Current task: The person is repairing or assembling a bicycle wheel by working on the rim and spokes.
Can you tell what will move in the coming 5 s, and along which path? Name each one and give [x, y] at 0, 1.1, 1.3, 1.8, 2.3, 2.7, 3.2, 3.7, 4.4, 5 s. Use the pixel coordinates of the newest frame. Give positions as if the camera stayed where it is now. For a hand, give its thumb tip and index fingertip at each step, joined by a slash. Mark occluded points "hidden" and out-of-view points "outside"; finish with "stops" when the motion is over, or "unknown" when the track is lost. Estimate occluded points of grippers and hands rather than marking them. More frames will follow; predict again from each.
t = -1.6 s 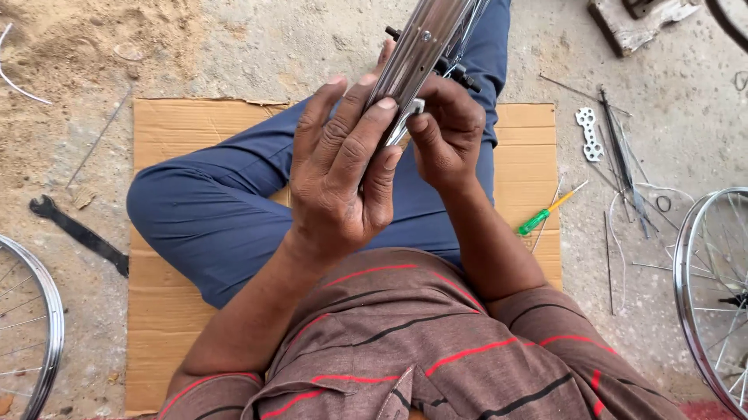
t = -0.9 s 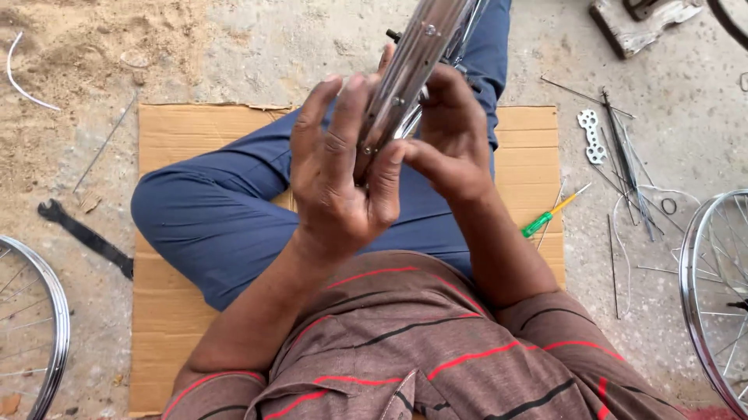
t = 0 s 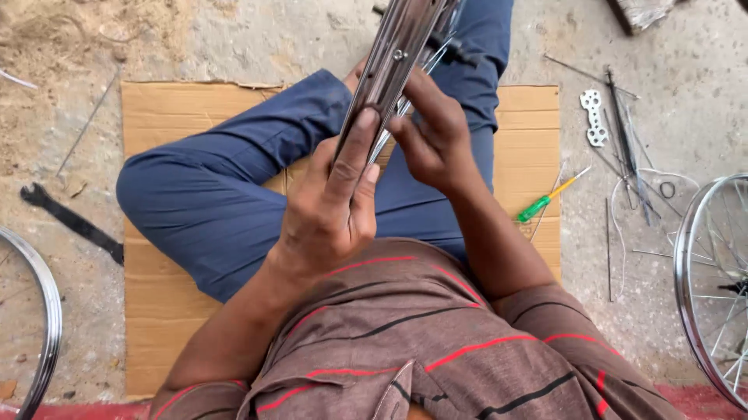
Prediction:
chrome spoked bicycle wheel: [409, 47] [410, 92] [423, 102] [397, 98] [442, 55] [465, 64] [472, 56] [461, 48] [412, 38] [392, 57]
small metal spoke key: hidden hidden hidden hidden hidden [433, 63] [435, 52] [438, 108] [407, 97] [398, 97]
left hand: [371, 172]/[363, 123] [446, 94]/[380, 3] [394, 55]/[352, 11] [360, 22]/[378, 27] [431, 170]/[412, 105] [435, 181]/[426, 128] [429, 180]/[424, 134] [415, 166]/[411, 114] [401, 144]/[385, 84] [399, 139]/[315, 76]
right hand: [388, 130]/[384, 79] [376, 126]/[401, 91] [367, 119]/[392, 74] [379, 93]/[395, 70] [481, 79]/[501, 18] [419, 66]/[436, 50] [420, 67]/[457, 48] [462, 94]/[463, 76] [371, 83]/[374, 68] [408, 122]/[415, 85]

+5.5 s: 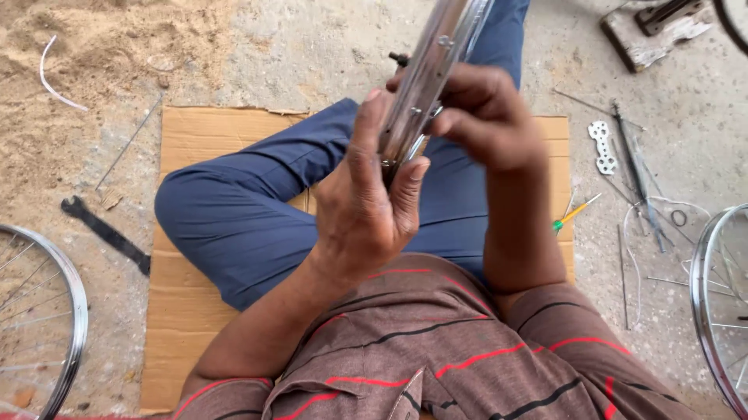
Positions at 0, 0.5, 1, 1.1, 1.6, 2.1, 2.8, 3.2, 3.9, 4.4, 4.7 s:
chrome spoked bicycle wheel: [439, 64] [437, 54] [434, 63] [429, 56] [412, 55] [435, 61] [474, 52] [466, 47] [451, 66] [456, 72] [457, 56]
small metal spoke key: [435, 111] [481, 48] [381, 76] hidden hidden hidden hidden [421, 126] [429, 129] [430, 135] [456, 76]
left hand: [426, 162]/[365, 103] [387, 168]/[389, 112] [384, 142]/[362, 82] [394, 144]/[375, 88] [401, 155]/[339, 89] [422, 158]/[373, 93] [417, 177]/[406, 123] [415, 157]/[412, 108] [412, 158]/[356, 94] [421, 162]/[367, 98] [407, 165]/[407, 120]
right hand: [422, 144]/[398, 93] [458, 60]/[464, 44] [401, 86]/[386, 58] [405, 85]/[401, 60] [408, 94]/[404, 64] [399, 68]/[425, 46] [423, 110]/[412, 95] [390, 124]/[397, 103] [456, 135]/[443, 105] [412, 137]/[401, 105] [432, 91]/[446, 60]

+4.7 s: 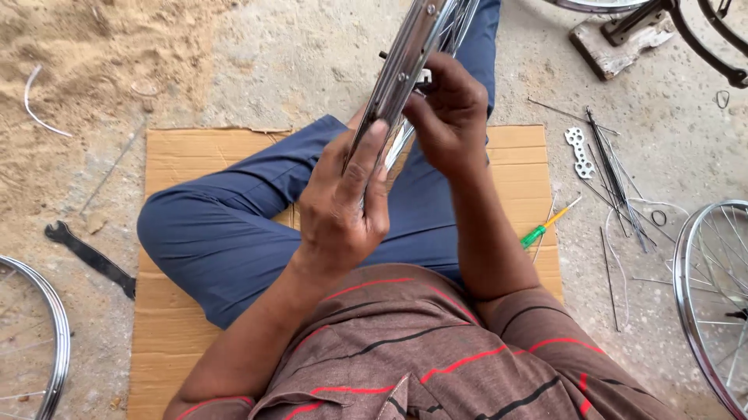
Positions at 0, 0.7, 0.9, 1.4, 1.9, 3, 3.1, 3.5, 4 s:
chrome spoked bicycle wheel: [418, 58] [426, 58] [429, 58] [404, 54] [404, 64] [439, 40] [442, 41] [446, 49] [420, 61]
small metal spoke key: [424, 79] [389, 95] [404, 114] [396, 91] hidden [399, 117] [401, 120] [410, 134] [416, 121]
left hand: [382, 165]/[375, 119] [382, 150]/[365, 102] [393, 151]/[381, 96] [383, 141]/[367, 88] [388, 151]/[316, 84] [386, 159]/[379, 109] [388, 159]/[381, 107] [394, 172]/[380, 115] [396, 167]/[337, 109]
right hand: [403, 95]/[414, 65] [393, 95]/[381, 67] [370, 100]/[379, 46] [414, 89]/[380, 50] [375, 133]/[360, 82] [421, 117]/[404, 96] [410, 104]/[382, 93] [381, 129]/[388, 90] [413, 141]/[390, 73]

